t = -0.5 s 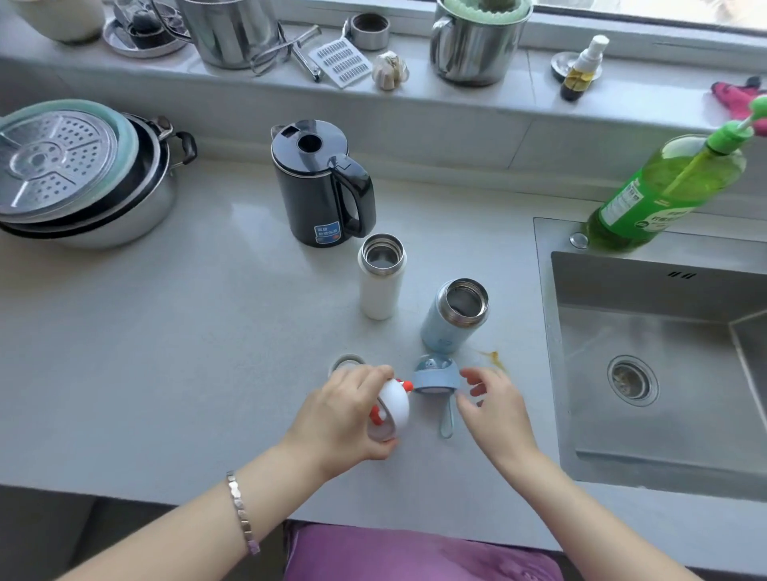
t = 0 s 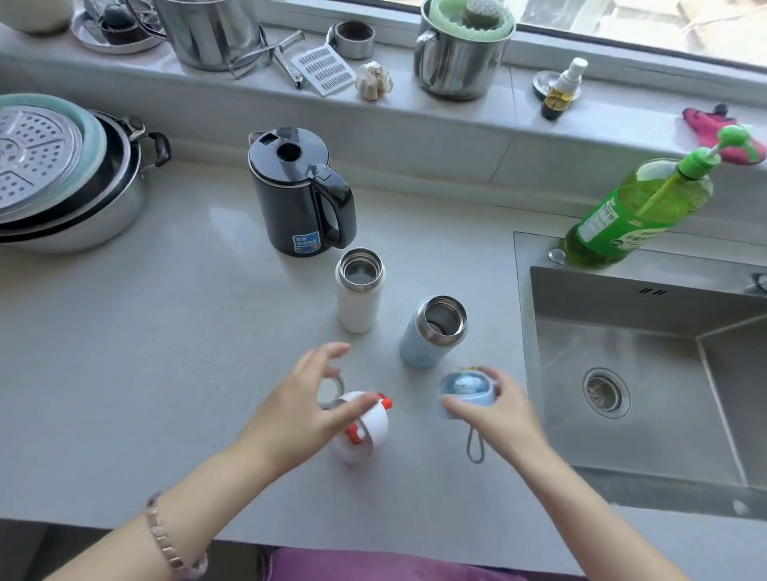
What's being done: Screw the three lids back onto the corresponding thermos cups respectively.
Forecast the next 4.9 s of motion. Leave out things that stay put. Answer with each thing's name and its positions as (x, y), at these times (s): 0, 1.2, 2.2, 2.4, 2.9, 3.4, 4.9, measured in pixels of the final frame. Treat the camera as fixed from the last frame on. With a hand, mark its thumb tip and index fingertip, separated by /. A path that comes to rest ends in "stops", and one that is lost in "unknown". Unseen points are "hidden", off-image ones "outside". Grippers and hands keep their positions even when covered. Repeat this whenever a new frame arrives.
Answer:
light blue lid with strap: (467, 391) (445, 304) stops
small white round lid: (328, 389) (328, 389) (328, 389) (327, 389) (392, 278) (371, 247) (348, 258)
left hand: (380, 405)/(359, 345) (439, 349)/(435, 301) (333, 376)/(369, 350) (323, 417)/(352, 357) (401, 324)/(400, 247) (379, 304)/(356, 249) (372, 300)/(366, 259)
right hand: (444, 399)/(467, 364) (416, 332)/(467, 288) (420, 333)/(471, 260) (446, 318)/(462, 271) (374, 276)/(364, 253) (371, 288)/(351, 231) (342, 288)/(348, 241)

